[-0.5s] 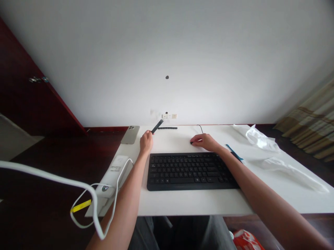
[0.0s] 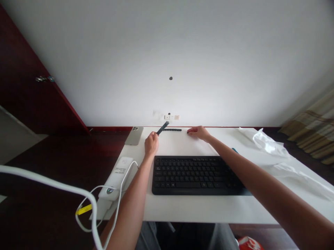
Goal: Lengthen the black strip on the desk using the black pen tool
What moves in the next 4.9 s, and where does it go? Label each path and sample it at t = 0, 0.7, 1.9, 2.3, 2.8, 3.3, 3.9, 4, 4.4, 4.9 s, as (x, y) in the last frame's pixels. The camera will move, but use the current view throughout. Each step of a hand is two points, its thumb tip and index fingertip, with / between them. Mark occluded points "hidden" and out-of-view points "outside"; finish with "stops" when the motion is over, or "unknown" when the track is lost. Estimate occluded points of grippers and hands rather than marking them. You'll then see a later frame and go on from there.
black pen-shaped keycap puller: (163, 128) (163, 128) (163, 129) (164, 129) (164, 129) (163, 129) (164, 129) (163, 127) (197, 140) (210, 137)
left hand: (154, 134)/(159, 137) (155, 135)/(159, 137) (156, 135)/(160, 136) (156, 135)/(160, 136) (156, 135)/(159, 137) (155, 135)/(159, 136) (156, 135)/(159, 137) (156, 134)/(160, 135) (184, 143)/(187, 142) (196, 142)/(196, 143)
right hand: (189, 134)/(188, 132) (185, 130)/(184, 129) (185, 131)/(182, 129) (185, 131)/(183, 129) (185, 131)/(183, 129) (186, 127)/(184, 126) (203, 139)/(201, 139) (203, 139)/(201, 139) (201, 148)/(191, 139) (205, 134)/(200, 137)

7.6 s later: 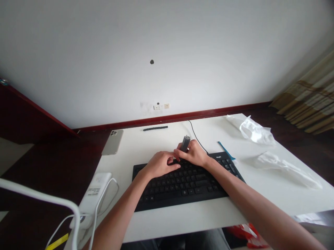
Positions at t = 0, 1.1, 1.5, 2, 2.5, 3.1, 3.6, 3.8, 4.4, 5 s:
black pen-shaped keycap puller: (184, 146) (177, 143) (177, 143) (180, 144) (181, 146) stops
left hand: (179, 166)/(177, 164) (177, 162)/(175, 157) (177, 162)/(177, 158) (177, 164)/(179, 162) (177, 164)/(180, 163) (179, 166)/(181, 166) (181, 167)/(180, 161) stops

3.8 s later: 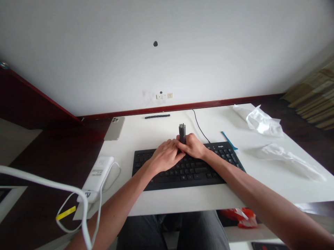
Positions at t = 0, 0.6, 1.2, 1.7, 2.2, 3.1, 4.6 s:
black pen-shaped keycap puller: (183, 135) (183, 135) (184, 135) (184, 135) (184, 136) (185, 139) (191, 136)
left hand: (184, 153)/(182, 148) (184, 153)/(182, 147) (184, 153)/(182, 148) (185, 153)/(181, 149) (184, 153)/(182, 148) (182, 149)/(181, 151) (180, 143)/(181, 136)
right hand: (175, 142)/(183, 148) (176, 142)/(183, 148) (177, 142)/(183, 148) (176, 142)/(183, 148) (176, 142)/(181, 147) (176, 143)/(183, 148) (176, 140)/(170, 126)

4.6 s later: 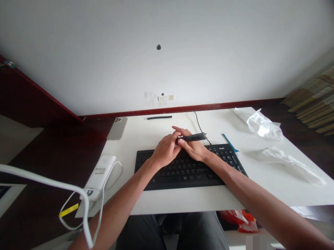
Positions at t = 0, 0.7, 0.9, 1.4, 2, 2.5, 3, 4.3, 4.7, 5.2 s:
black pen-shaped keycap puller: (193, 138) (149, 115) (143, 114) (143, 114) (145, 114) (146, 115) (146, 115) (146, 115) (146, 115) (144, 115)
small black keycap: hidden (177, 149) (179, 141) (180, 131) (175, 115) stops
left hand: (182, 144)/(183, 137) (148, 123)/(150, 125) (144, 121)/(147, 123) (144, 122)/(146, 124) (145, 122)/(147, 125) (146, 123)/(147, 127) (148, 123)/(147, 127) (147, 123)/(147, 127) (146, 122)/(148, 124) (144, 121)/(146, 123)
right hand: (178, 141)/(173, 127) (179, 150)/(178, 150) (180, 143)/(180, 142) (181, 132)/(179, 130) (176, 116)/(175, 114) (177, 117)/(174, 115) (176, 117)/(173, 115) (175, 118)/(173, 113) (175, 118)/(173, 113) (174, 111)/(171, 108)

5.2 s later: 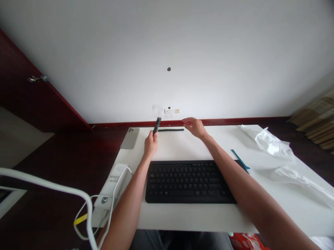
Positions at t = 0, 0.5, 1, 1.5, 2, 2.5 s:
black pen-shaped keycap puller: (157, 126) (158, 126) (156, 126) (202, 146) (215, 141) (215, 140)
left hand: (157, 133)/(158, 134) (158, 133)/(158, 136) (157, 133)/(157, 131) (195, 150)/(197, 149) (142, 132)/(137, 127) (140, 137)/(135, 130)
right hand: (185, 125)/(182, 121) (196, 145)/(191, 144) (201, 147)/(196, 146) (200, 152)/(193, 138) (211, 135)/(203, 140) (211, 135)/(204, 140)

